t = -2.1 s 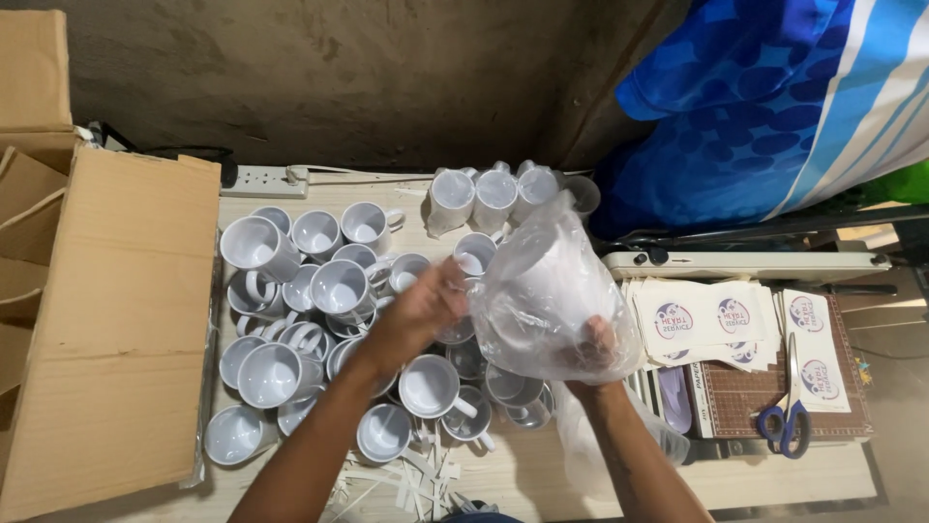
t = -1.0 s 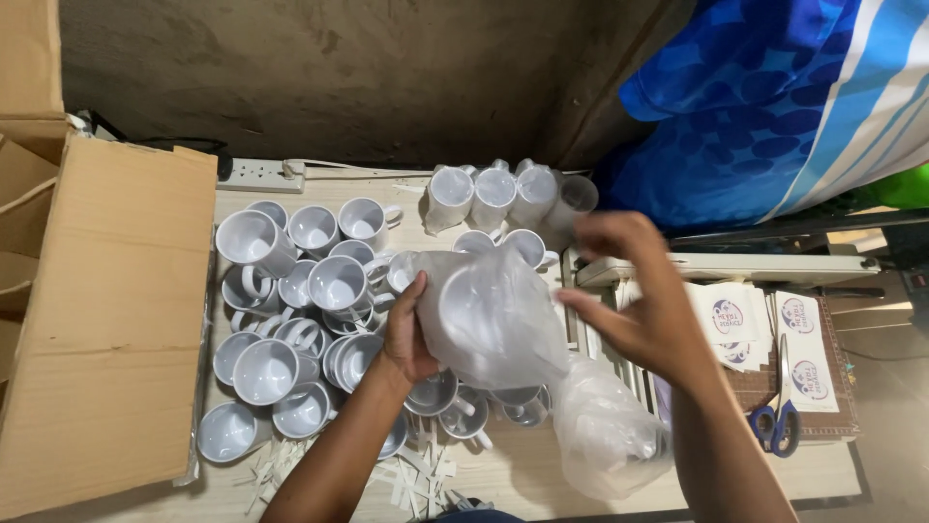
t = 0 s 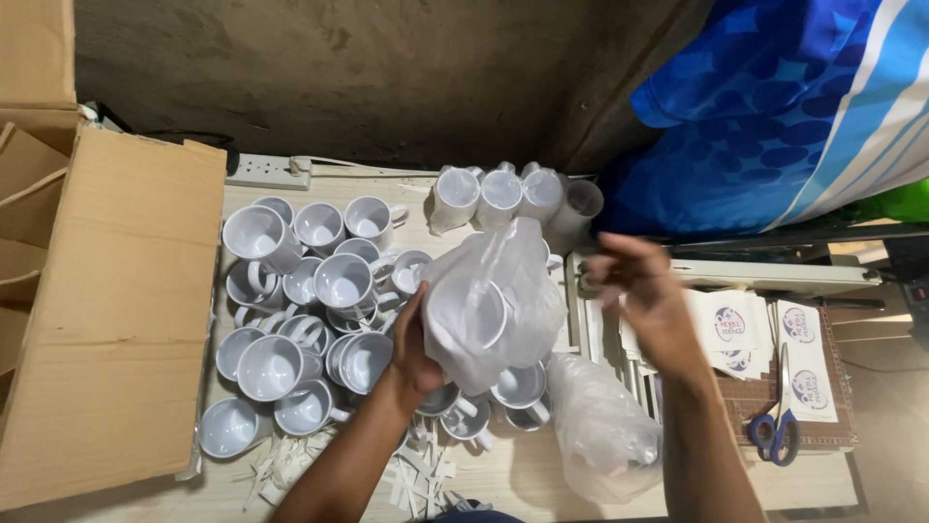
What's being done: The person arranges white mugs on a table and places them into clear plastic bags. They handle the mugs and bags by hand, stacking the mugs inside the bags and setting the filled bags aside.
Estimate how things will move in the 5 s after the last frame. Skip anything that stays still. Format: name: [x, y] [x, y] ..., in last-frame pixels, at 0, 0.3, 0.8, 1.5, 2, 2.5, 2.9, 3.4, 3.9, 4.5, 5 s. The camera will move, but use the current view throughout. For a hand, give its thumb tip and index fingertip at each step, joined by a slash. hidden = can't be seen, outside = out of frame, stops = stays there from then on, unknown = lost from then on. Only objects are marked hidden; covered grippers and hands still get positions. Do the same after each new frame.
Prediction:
white mug: [464, 315] [485, 337] [491, 330] [500, 316] [506, 317] [485, 324] [472, 320] [473, 313] [508, 352] [474, 320] [471, 294]
clear plastic bag: [493, 305] [495, 334] [521, 330] [528, 324] [538, 332] [508, 359] [501, 336] [495, 309] [510, 357] [475, 333] [468, 294]
left hand: [429, 281]/[487, 279] [441, 285]/[500, 288] [437, 277]/[492, 284] [441, 286]/[485, 271] [479, 296]/[497, 272] [445, 280]/[507, 284] [451, 282]/[504, 283] [465, 292]/[513, 291] [471, 316]/[517, 322] [427, 303]/[466, 297] [467, 331]/[444, 253]
right hand: [599, 295]/[605, 241] [525, 315]/[516, 295] [616, 327]/[590, 326] [531, 338]/[528, 305] [526, 347]/[525, 316] [570, 338]/[604, 249] [595, 322]/[592, 270] [606, 343]/[617, 245] [562, 333]/[561, 316] [534, 325]/[542, 308] [482, 306]/[480, 249]

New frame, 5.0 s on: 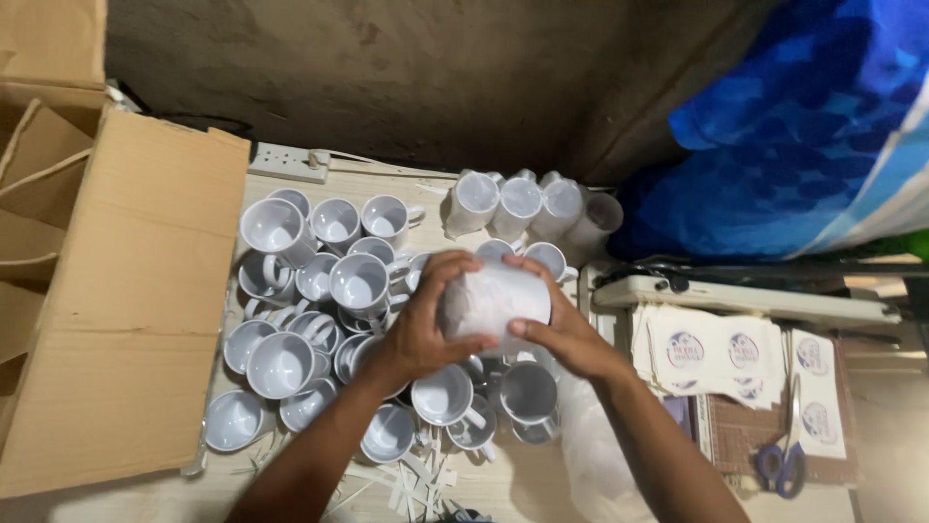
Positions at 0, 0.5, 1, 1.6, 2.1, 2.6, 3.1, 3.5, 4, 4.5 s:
white mug: [496, 305] [406, 138] [407, 182] [413, 192] [423, 191] [434, 189] stops
clear plastic bag: [493, 305] [399, 140] [406, 186] [414, 197] [423, 196] [433, 194] stops
white mug: [385, 219] [385, 219] [384, 216] [387, 202] [424, 190] [568, 267] [579, 306] [569, 320] [572, 329] [572, 329]
clear plastic bag: [599, 450] [599, 450] [599, 450] [599, 450] [599, 450] [599, 450] [599, 450] [599, 450] [593, 418] [582, 401]
left hand: [493, 345]/[474, 264] [391, 206]/[372, 170] [396, 227]/[375, 186] [379, 220]/[391, 173] [424, 216]/[437, 153] [565, 305]/[589, 233] [556, 312]/[571, 263] [565, 338]/[577, 302] [615, 424]/[619, 400] [613, 491]/[632, 430]
right hand: [510, 319]/[507, 259] [407, 159]/[419, 104] [418, 204]/[399, 153] [426, 214]/[401, 176] [466, 164]/[455, 166] [552, 306]/[585, 239] [569, 344]/[598, 281] [565, 357]/[587, 296] [681, 449]/[665, 457] [654, 474]/[658, 447]

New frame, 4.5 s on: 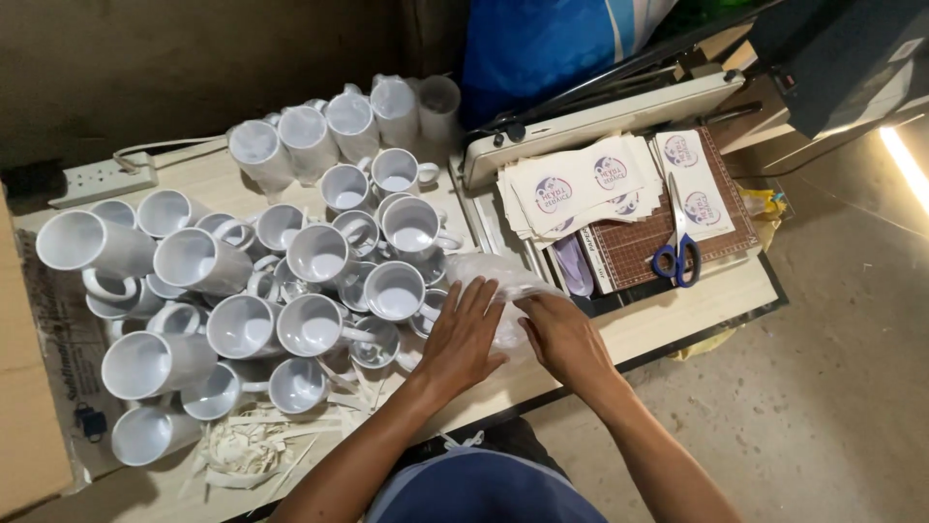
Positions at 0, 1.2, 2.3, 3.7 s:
white mug: [411, 228] [411, 228] [411, 228] [381, 239]
clear plastic bag: [502, 298] [511, 272] [355, 221] [388, 232]
left hand: [502, 357]/[499, 296] [489, 267]/[490, 259] [271, 242]/[255, 167] [342, 232]/[375, 166]
right hand: [520, 324]/[517, 299] [564, 217]/[582, 212] [427, 215]/[414, 164] [380, 283]/[364, 206]

